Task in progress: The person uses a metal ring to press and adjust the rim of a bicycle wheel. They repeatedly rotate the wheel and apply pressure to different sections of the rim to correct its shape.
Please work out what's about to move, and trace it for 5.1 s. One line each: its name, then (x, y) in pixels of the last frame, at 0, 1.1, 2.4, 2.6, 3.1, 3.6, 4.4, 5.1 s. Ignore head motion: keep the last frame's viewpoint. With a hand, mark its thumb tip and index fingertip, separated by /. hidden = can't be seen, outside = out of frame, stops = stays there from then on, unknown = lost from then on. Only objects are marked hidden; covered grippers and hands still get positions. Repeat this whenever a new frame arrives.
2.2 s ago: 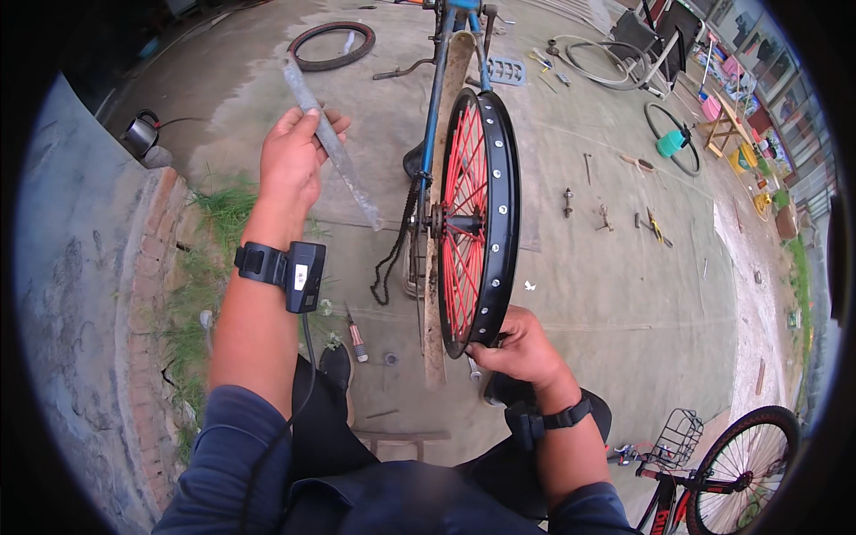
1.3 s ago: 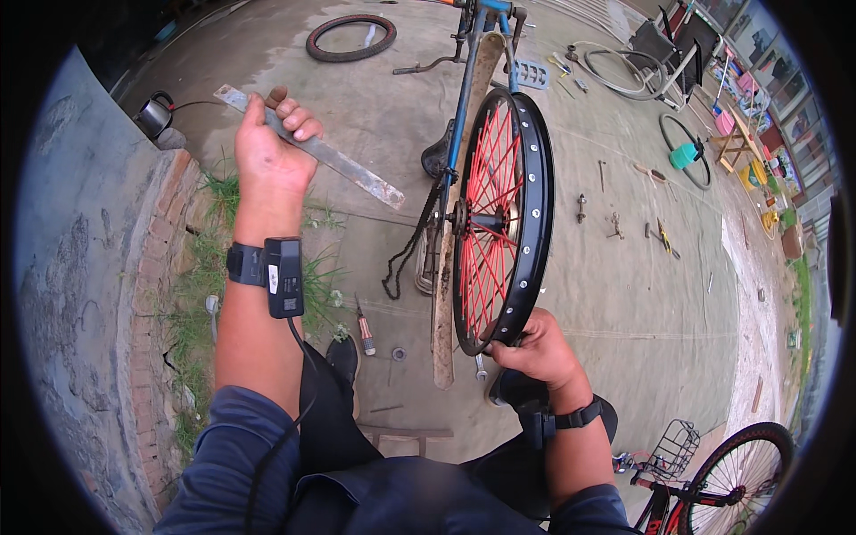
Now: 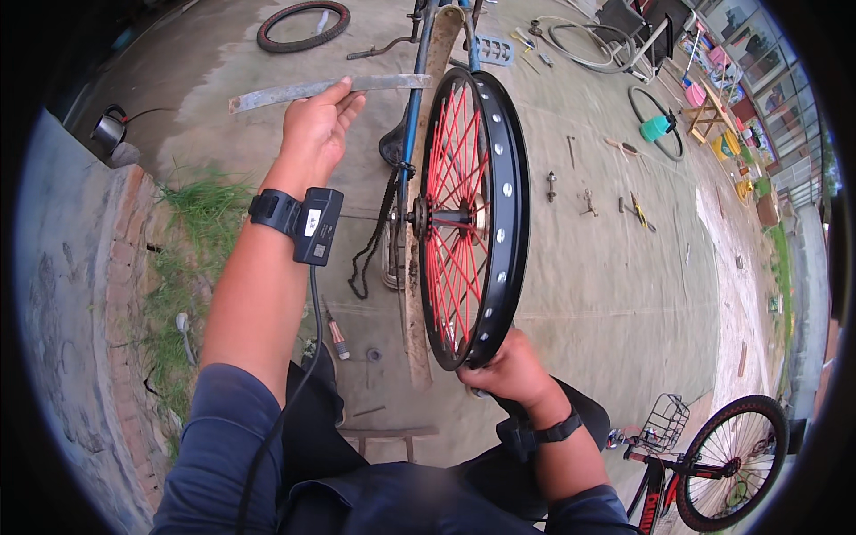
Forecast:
flat steel ruler: (329, 88) (345, 87) stops
right hand: (460, 367)/(463, 352) (506, 225)/(524, 213) (518, 252)/(523, 256) (519, 198)/(519, 191) (516, 259)/(521, 229) (512, 292)/(517, 281) (512, 333)/(514, 325) (506, 342)/(512, 314)

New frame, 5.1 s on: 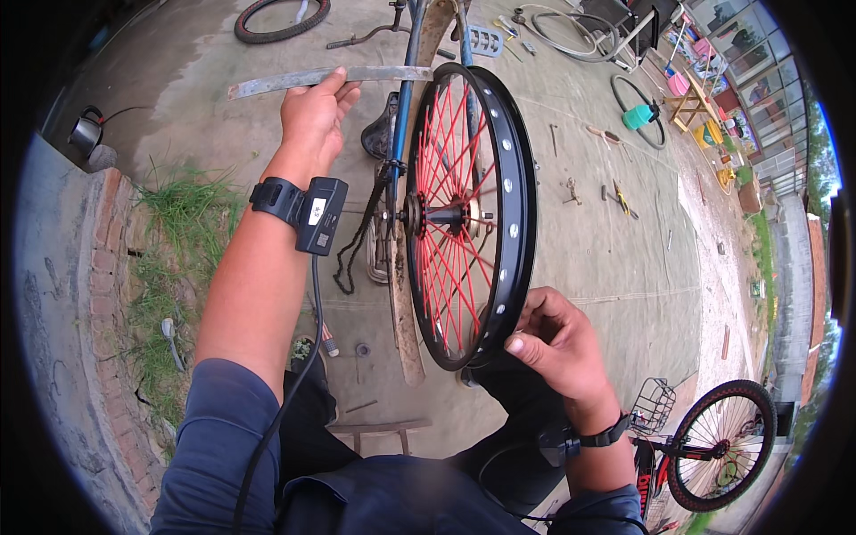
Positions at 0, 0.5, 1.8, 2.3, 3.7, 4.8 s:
right hand: (507, 342)/(510, 313) (490, 360)/(499, 338) (500, 343)/(508, 329) (506, 335)/(510, 331) (496, 348)/(501, 342) (457, 372)/(457, 355)

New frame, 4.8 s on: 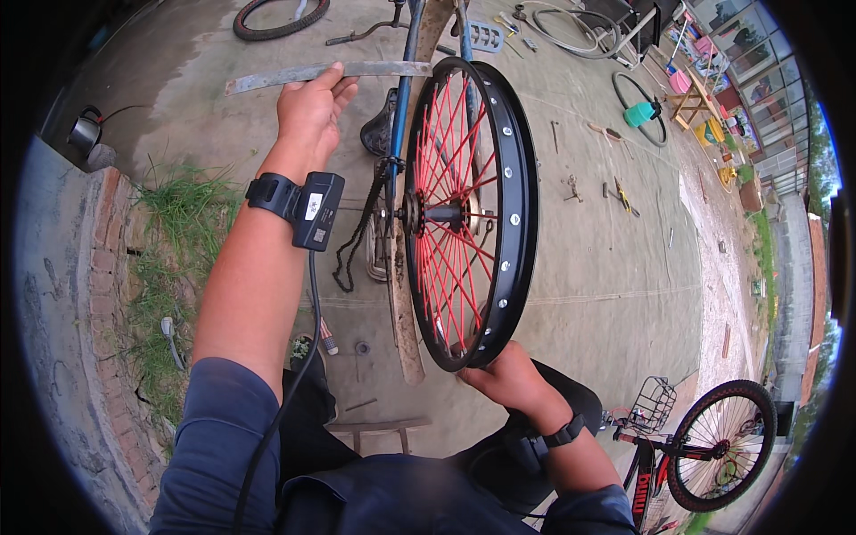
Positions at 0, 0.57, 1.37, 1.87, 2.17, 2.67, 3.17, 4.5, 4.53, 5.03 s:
right hand: (456, 371)/(456, 355) (453, 368)/(453, 351) (445, 363)/(448, 347) (457, 373)/(463, 358) (480, 369)/(494, 368) (516, 295)/(518, 324) (538, 187)/(510, 224) (527, 189)/(516, 232) (526, 216)/(519, 252) (473, 373)/(481, 370)

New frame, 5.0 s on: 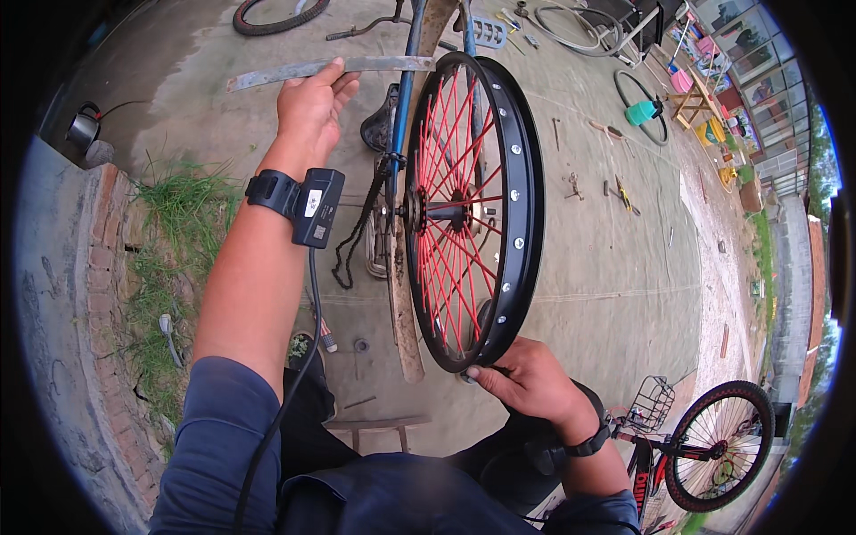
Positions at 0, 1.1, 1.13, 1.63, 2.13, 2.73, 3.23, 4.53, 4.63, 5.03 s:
flat steel ruler: (330, 67) (329, 66) (329, 66) (329, 65) (329, 64) (328, 64) (330, 64) (368, 368) stops
right hand: (474, 374)/(482, 370) (495, 343)/(510, 347) (488, 356)/(502, 357) (449, 360)/(452, 346) (448, 347)/(444, 338) (493, 323)/(491, 312) (509, 267)/(516, 268) (500, 360)/(513, 337) (494, 359)/(512, 339) (525, 375)/(523, 365)

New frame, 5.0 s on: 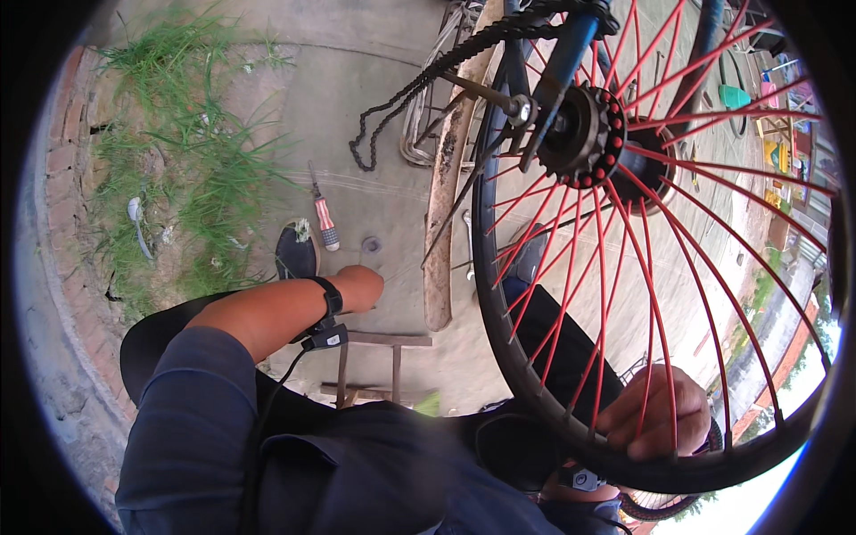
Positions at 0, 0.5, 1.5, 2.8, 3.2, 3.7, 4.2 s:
black bicycle wheel with red spokes: (635, 160) (645, 180) (683, 217) (656, 186) (666, 192) (654, 182) (650, 181)
metal ring spoke wrench: (372, 245) (375, 248) (554, 406) hidden hidden hidden hidden
left hand: (363, 299)/(363, 295) (372, 256)/(377, 251) (447, 321)/(523, 21) unknown
right hand: (626, 467)/(628, 451) (645, 460)/(631, 463) (598, 401)/(600, 391) (583, 377)/(590, 365) (583, 382)/(592, 377) (582, 376)/(589, 360) (579, 372)/(588, 356)

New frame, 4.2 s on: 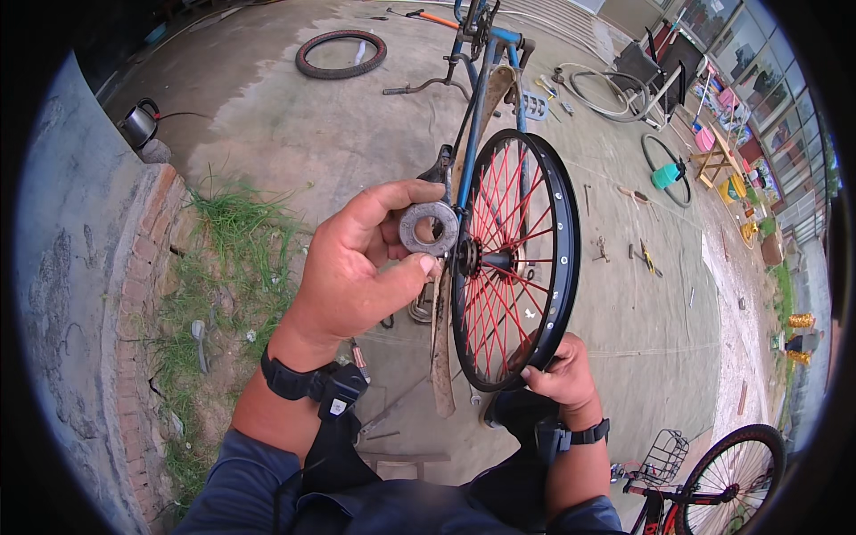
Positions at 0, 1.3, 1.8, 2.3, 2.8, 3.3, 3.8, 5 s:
left hand: (424, 263)/(433, 188) (427, 257)/(428, 183) (431, 256)/(424, 181) (431, 261)/(426, 185) (429, 260)/(426, 186) (426, 253)/(421, 180) (423, 256)/(423, 185) (405, 210)/(420, 197)

